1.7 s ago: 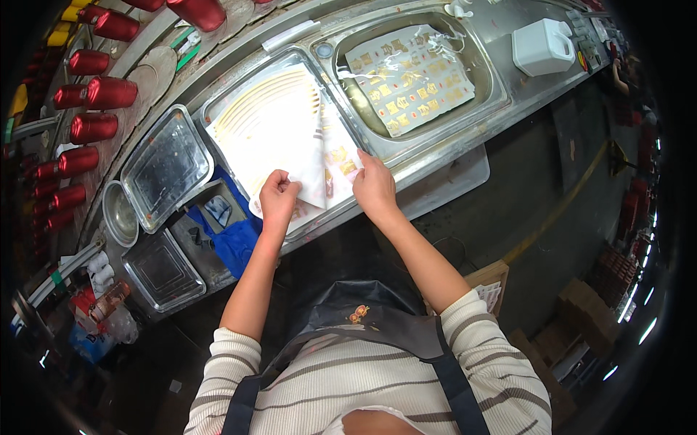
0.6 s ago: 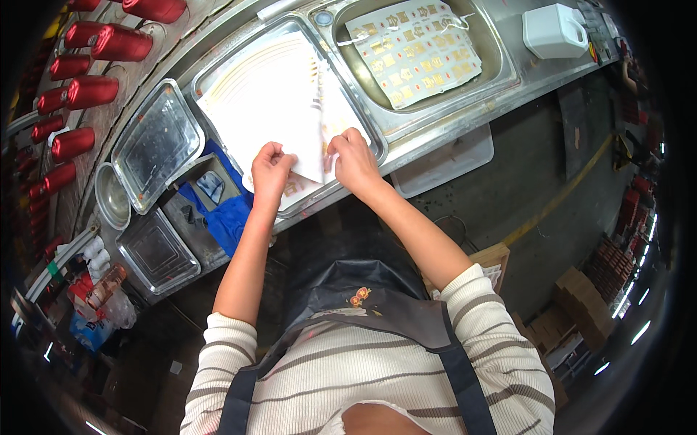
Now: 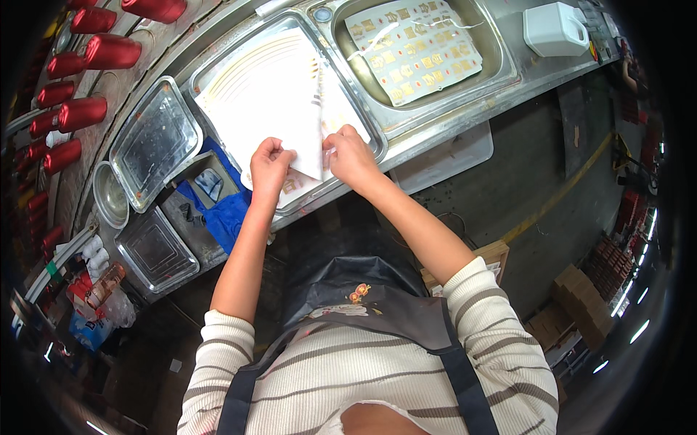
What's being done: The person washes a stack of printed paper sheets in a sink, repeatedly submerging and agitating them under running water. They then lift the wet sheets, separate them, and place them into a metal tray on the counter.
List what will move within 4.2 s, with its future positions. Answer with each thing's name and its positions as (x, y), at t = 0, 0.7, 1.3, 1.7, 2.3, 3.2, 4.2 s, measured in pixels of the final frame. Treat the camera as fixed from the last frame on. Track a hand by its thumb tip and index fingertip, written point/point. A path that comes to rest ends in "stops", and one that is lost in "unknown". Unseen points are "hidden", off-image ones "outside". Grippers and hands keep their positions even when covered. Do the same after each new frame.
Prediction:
left hand: (293, 152)/(287, 149) (291, 153)/(285, 152) (317, 154)/(322, 129) (329, 144)/(329, 137) (329, 139)/(327, 137) (326, 138)/(323, 137) (313, 152)/(307, 145)
right hand: (333, 154)/(328, 150) (345, 160)/(340, 159) (367, 150)/(369, 133) (361, 152)/(362, 138) (356, 148)/(359, 133) (357, 145)/(362, 132) (362, 145)/(364, 130)

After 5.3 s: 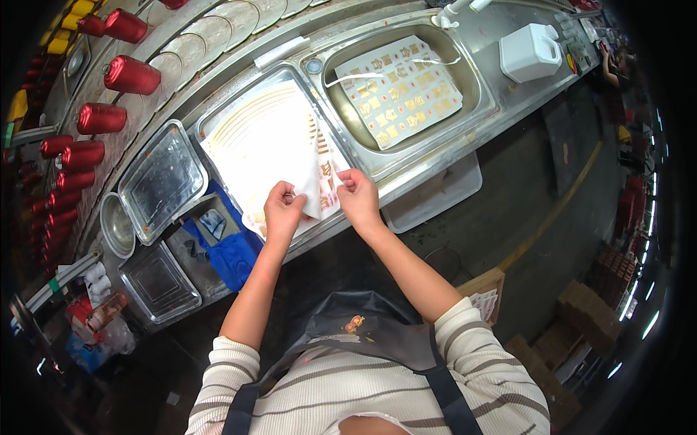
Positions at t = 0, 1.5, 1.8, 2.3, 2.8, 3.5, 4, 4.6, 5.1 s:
left hand: (305, 197)/(297, 193) (346, 117)/(332, 123) (363, 118)/(347, 124) (364, 118)/(347, 124) (359, 122)/(347, 122) (365, 108)/(348, 119) (362, 104)/(351, 107) stops
right hand: (339, 187)/(339, 178) (433, 89)/(447, 81) (430, 96)/(445, 89) (431, 94)/(446, 90) (432, 93)/(445, 90) (437, 91)/(451, 93) (440, 92)/(448, 93) (444, 91)/(448, 90) (441, 90)/(449, 86)

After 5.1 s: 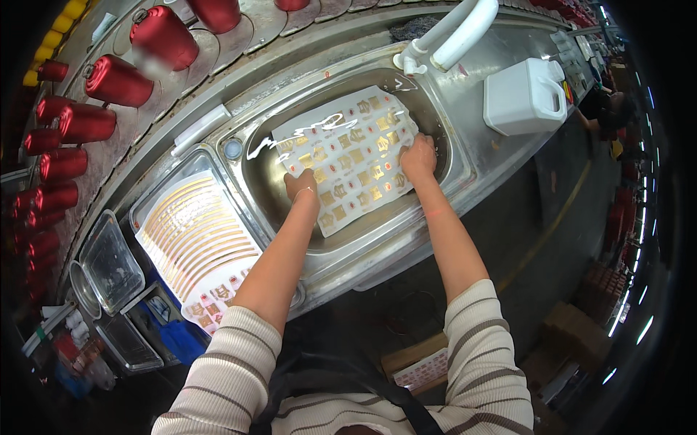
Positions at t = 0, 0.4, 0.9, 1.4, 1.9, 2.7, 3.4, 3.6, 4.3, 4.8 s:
left hand: (309, 172)/(296, 172) (305, 173)/(296, 172) (308, 172)/(309, 167) (315, 169)/(311, 170) (311, 174)/(305, 162) (305, 180)/(296, 161) (306, 173)/(299, 154) (306, 173)/(298, 153) (306, 174)/(298, 157) (304, 172)/(304, 159)
right hand: (406, 147)/(417, 141) (401, 145)/(415, 148) (400, 142)/(402, 142) (402, 146)/(403, 130) stops

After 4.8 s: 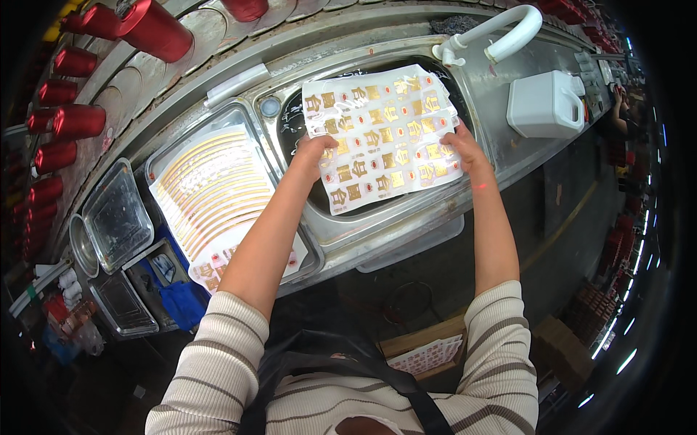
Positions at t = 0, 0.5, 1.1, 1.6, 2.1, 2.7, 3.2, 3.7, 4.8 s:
left hand: (335, 141)/(334, 129) (329, 135)/(297, 105) (332, 137)/(301, 103) (321, 114)/(309, 76) (322, 116)/(307, 79) (313, 120)/(305, 83) (300, 112)/(294, 92) (298, 106)/(299, 106) (393, 151)/(391, 145)

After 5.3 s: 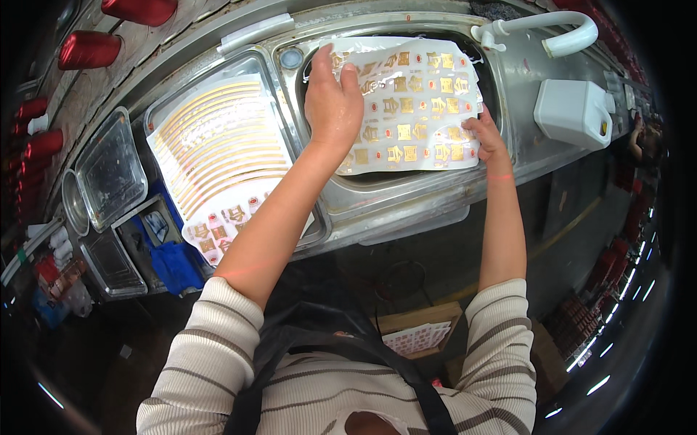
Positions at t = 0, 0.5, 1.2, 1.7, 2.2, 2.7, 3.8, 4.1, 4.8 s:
stack of sheets printed with gold characters: (403, 105) (401, 104) (406, 103) (407, 105) (409, 112) (416, 112) (410, 109) (410, 106) (416, 111)
left hand: (355, 76)/(333, 58) (357, 117)/(334, 90) (357, 112)/(334, 93) (368, 126)/(351, 101) (389, 148)/(381, 115) (366, 122)/(352, 108) (358, 122)/(360, 123) (363, 122)/(363, 117) (366, 129)/(359, 98)
right hand: (464, 125)/(464, 100) (466, 125)/(467, 100) (469, 127)/(468, 102) (470, 128)/(468, 103) (469, 127)/(467, 103) (472, 129)/(470, 105) (473, 131)/(470, 105) (475, 129)/(471, 104) (484, 130)/(477, 108)

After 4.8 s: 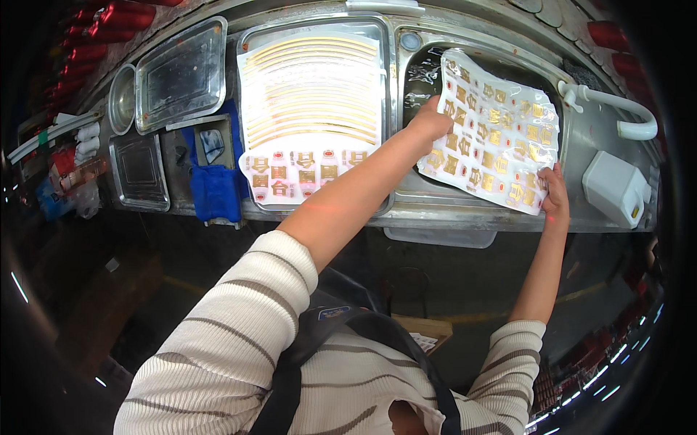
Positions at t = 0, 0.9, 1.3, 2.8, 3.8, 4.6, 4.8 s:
stack of sheets printed with gold characters: (492, 132) (494, 149) (489, 157) (473, 176) (129, 146) (153, 84) (171, 71)
left hand: (451, 130)/(451, 101) (446, 151)/(447, 117) (439, 158)/(443, 127) (426, 174)/(425, 142) (109, 180)/(112, 151) (126, 111)/(135, 85) (140, 99)/(151, 74)
right hand: (541, 173)/(540, 151) (542, 194)/(544, 165) (538, 201)/(541, 173) (530, 221)/(538, 190) (168, 140)/(171, 101) (189, 76)/(200, 43) (211, 63)/(221, 34)

